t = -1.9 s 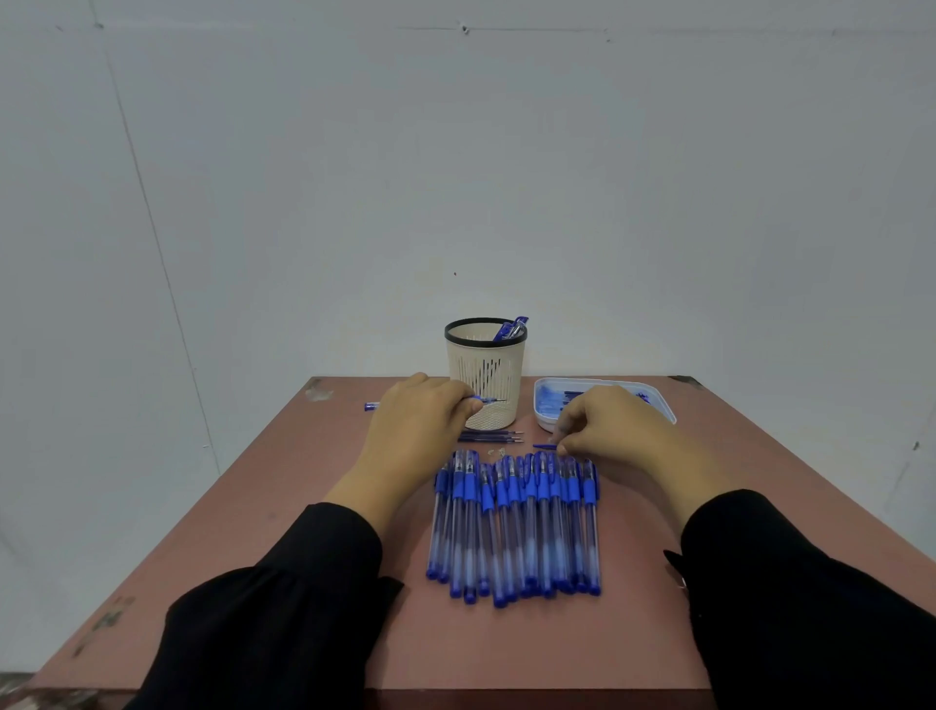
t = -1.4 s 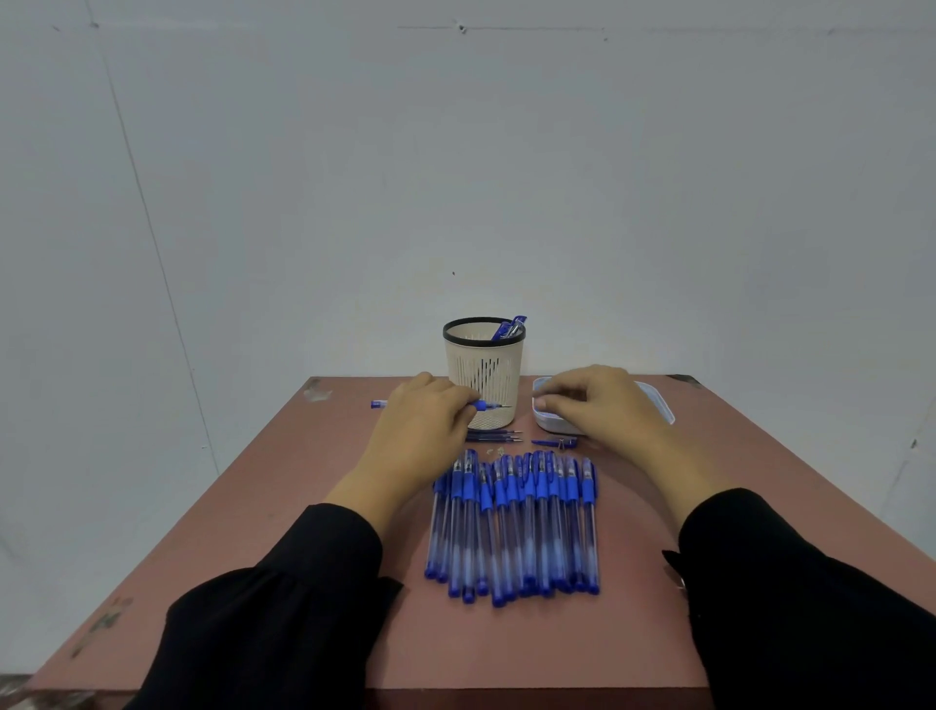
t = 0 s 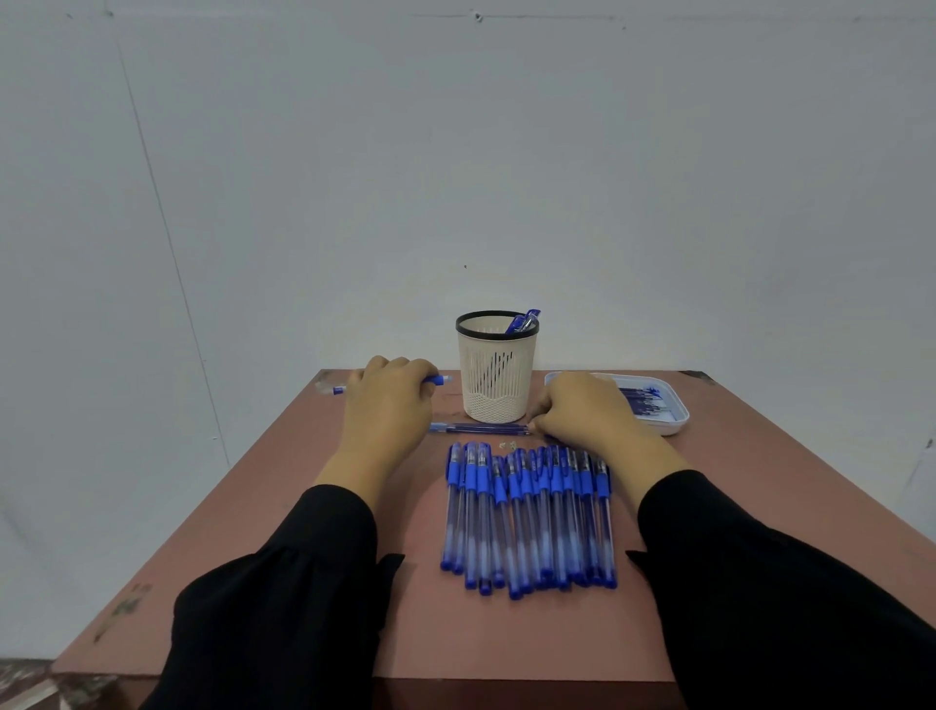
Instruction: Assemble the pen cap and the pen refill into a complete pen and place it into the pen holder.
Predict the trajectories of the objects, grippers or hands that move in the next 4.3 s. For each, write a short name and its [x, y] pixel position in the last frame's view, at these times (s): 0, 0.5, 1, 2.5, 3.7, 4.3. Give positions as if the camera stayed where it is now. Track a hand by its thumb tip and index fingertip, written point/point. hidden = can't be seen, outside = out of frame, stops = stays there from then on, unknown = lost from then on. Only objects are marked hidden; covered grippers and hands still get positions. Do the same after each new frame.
clear pen with blue grip: [390, 385] [395, 387] [432, 395] [434, 395] [430, 395] [438, 397]
thin blue ink refill: hidden hidden [598, 390] [531, 387] [527, 385] [512, 393]
left hand: [425, 370]/[433, 367] [429, 371]/[437, 367] [471, 384]/[479, 377] [472, 383]/[477, 379] [467, 382]/[473, 378] [479, 385]/[484, 381]
right hand: [525, 418]/[523, 417] [520, 423]/[527, 423] [606, 394]/[602, 390] [566, 378]/[543, 380] [567, 376]/[548, 376] [540, 410]/[518, 367]

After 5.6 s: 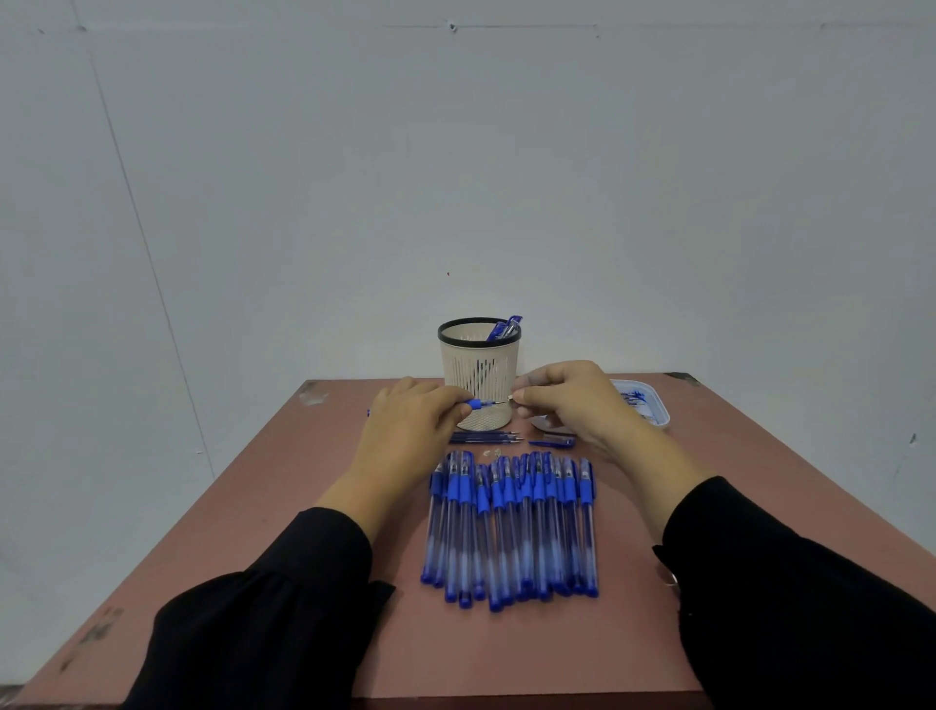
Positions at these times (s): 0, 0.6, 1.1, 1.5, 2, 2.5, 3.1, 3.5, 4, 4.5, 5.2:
clear pen with blue grip: [429, 407] [437, 406] [436, 404] [438, 405] [438, 405] [435, 407] [432, 408] [442, 408] [444, 394] [564, 246] [502, 346]
blue pen cap: [551, 442] [551, 442] [551, 442] [551, 442] [551, 442] [551, 444] [510, 398] [502, 407] [498, 392] [607, 228] [516, 317]
small silver pen tip: [512, 400] [501, 401] [500, 399] [498, 401] [502, 401] [496, 404] [493, 404] hidden hidden hidden hidden
left hand: [464, 396]/[472, 392] [476, 396]/[481, 391] [475, 396]/[478, 391] [475, 397]/[480, 392] [474, 396]/[479, 390] [470, 396]/[476, 388] [468, 396]/[473, 389] [478, 399]/[479, 394] [480, 388]/[478, 382] [475, 358]/[414, 318] [488, 370]/[426, 328]
right hand: [517, 398]/[512, 392] [503, 374]/[502, 418] [499, 380]/[492, 410] [489, 394]/[489, 402] [514, 374]/[511, 397] [558, 446]/[554, 440] [519, 397]/[509, 401] [499, 404]/[497, 411] [500, 386]/[493, 391] [608, 225]/[629, 208] [535, 309]/[530, 293]

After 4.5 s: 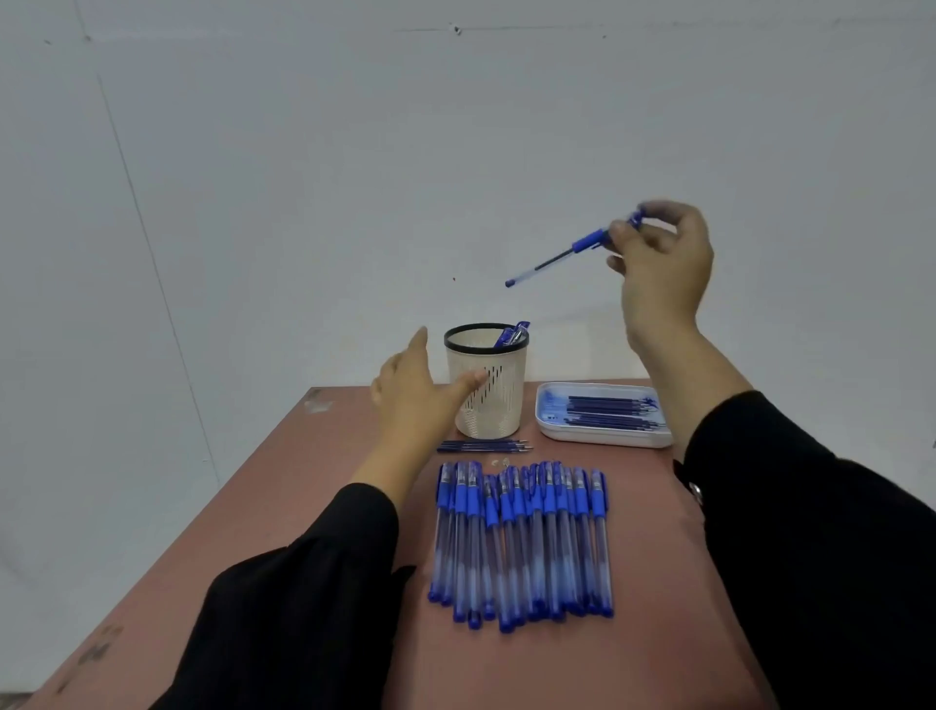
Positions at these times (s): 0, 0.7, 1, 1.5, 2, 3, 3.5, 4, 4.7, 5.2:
clear pen with blue grip: [573, 250] [511, 353] stops
blue pen cap: [619, 231] [524, 323] stops
clear pen with blue grip: [440, 533] [440, 533] [440, 533] [439, 532] [437, 518] [449, 436] [413, 427] [417, 425] [444, 418] [447, 418]
blue pen cap: [445, 477] [445, 477] [445, 477] [449, 466] [455, 455] [523, 427] [557, 432] [562, 444] [556, 451] [556, 451]
small silver pen tip: hidden hidden hidden hidden hidden hidden hidden [476, 405] [509, 415] [511, 415]
left hand: [482, 365]/[420, 324] [496, 377]/[432, 335] [462, 398]/[438, 390] [510, 477]/[474, 475] [464, 439]/[454, 451] [523, 421]/[526, 415] [476, 391]/[476, 391] [462, 403]/[473, 390] [493, 407]/[497, 403] [499, 409]/[505, 405]
right hand: [619, 228]/[641, 211] [544, 315]/[539, 298] [535, 410]/[525, 414] [533, 442]/[521, 443] [532, 441]/[520, 442] [526, 431]/[521, 424] [568, 428]/[566, 432] [577, 440]/[570, 444] [514, 411]/[513, 430] [511, 423]/[512, 412]

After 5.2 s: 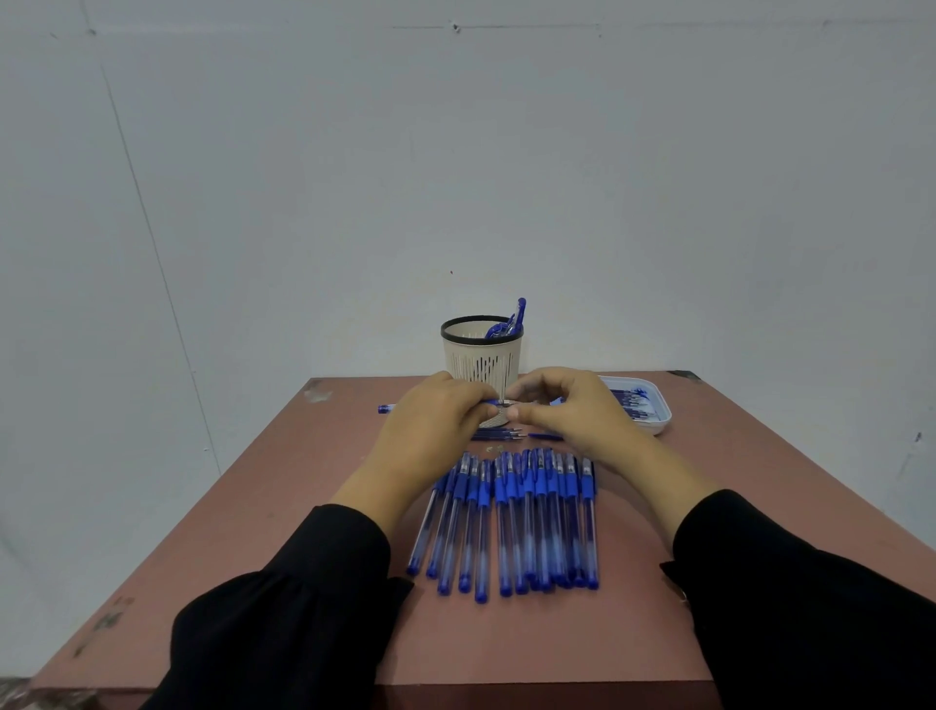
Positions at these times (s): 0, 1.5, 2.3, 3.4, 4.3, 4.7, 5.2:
clear pen with blue grip: [443, 405] [442, 408] [426, 406] [427, 402] [388, 385] [393, 390] [394, 392]
small silver pen tip: [505, 403] [505, 405] [558, 436] hidden hidden hidden hidden
thin blue ink refill: hidden hidden [492, 398] [499, 404] [470, 427] stops
left hand: [493, 396]/[499, 393] [493, 395]/[497, 390] [475, 390]/[476, 387] [467, 392]/[479, 385] [420, 375]/[432, 368] [425, 377]/[437, 370] [427, 380]/[438, 372]
right hand: [504, 410]/[505, 400] [508, 409]/[505, 396] [567, 438]/[546, 437] [524, 398]/[517, 398] [503, 423]/[495, 421] [506, 420]/[499, 417] [506, 416]/[506, 415]

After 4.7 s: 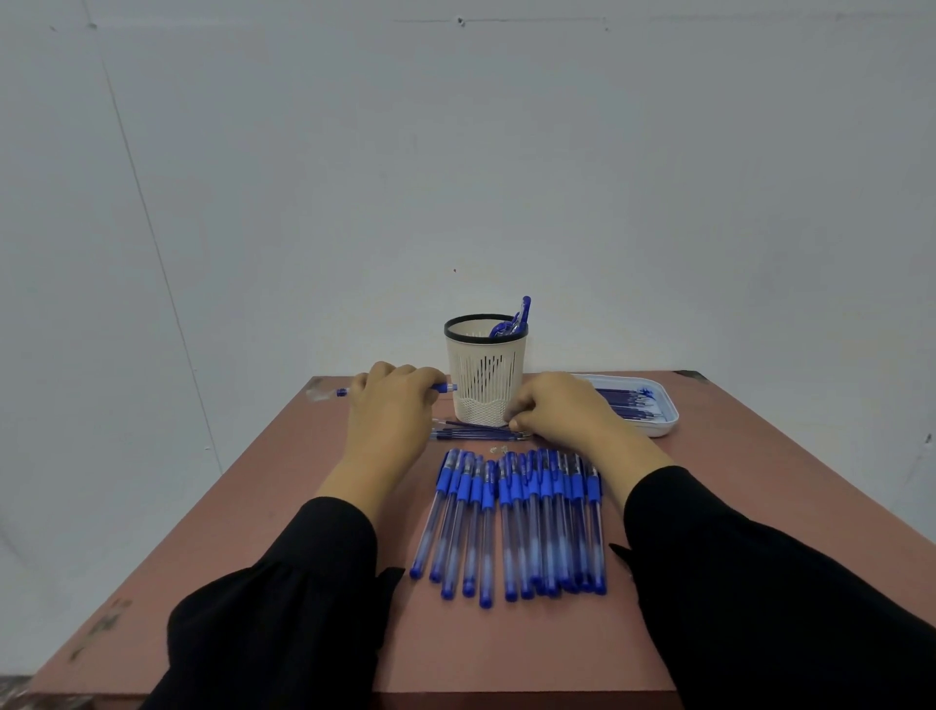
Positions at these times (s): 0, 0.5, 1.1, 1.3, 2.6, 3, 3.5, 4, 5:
clear pen with blue grip: [396, 389] [397, 391] [405, 392] [420, 394] [425, 406] [426, 407] [427, 406] [426, 407] [443, 406]
thin blue ink refill: hidden hidden hidden [582, 404] [537, 391] [527, 394] [526, 395] [519, 397] [507, 406]
left hand: [429, 377]/[440, 369] [430, 379]/[442, 371] [437, 380]/[450, 371] [454, 384]/[466, 375] [463, 389]/[467, 390] [465, 391]/[469, 390] [466, 391]/[470, 390] [465, 391]/[468, 389] [483, 397]/[488, 388]
right hand: [511, 420]/[503, 417] [511, 416]/[510, 416] [522, 398]/[518, 397] [574, 386]/[569, 385] [561, 389]/[539, 388] [553, 392]/[534, 390] [553, 392]/[534, 392] [551, 393]/[532, 394] [520, 402]/[498, 392]

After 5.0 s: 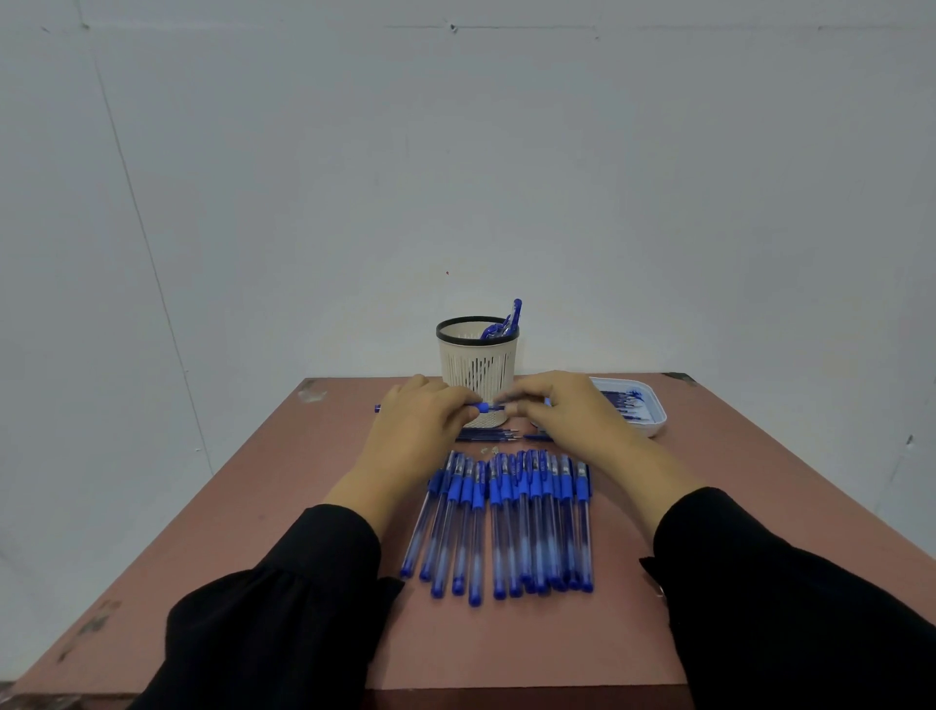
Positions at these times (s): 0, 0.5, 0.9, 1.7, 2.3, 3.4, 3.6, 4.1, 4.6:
blue pen cap: [541, 438] [541, 438] [541, 438] [541, 438] [541, 438] [541, 438] [541, 438] [546, 440] [551, 415]
small silver pen tip: hidden hidden hidden [536, 410] [500, 395] stops
right hand: [510, 404]/[489, 393] [525, 396]/[517, 398] [540, 400]/[528, 397] [536, 410]/[535, 411] [501, 384]/[498, 408] [503, 371]/[496, 411] [534, 398]/[535, 410] [554, 439]/[551, 434] [551, 418]/[554, 424]

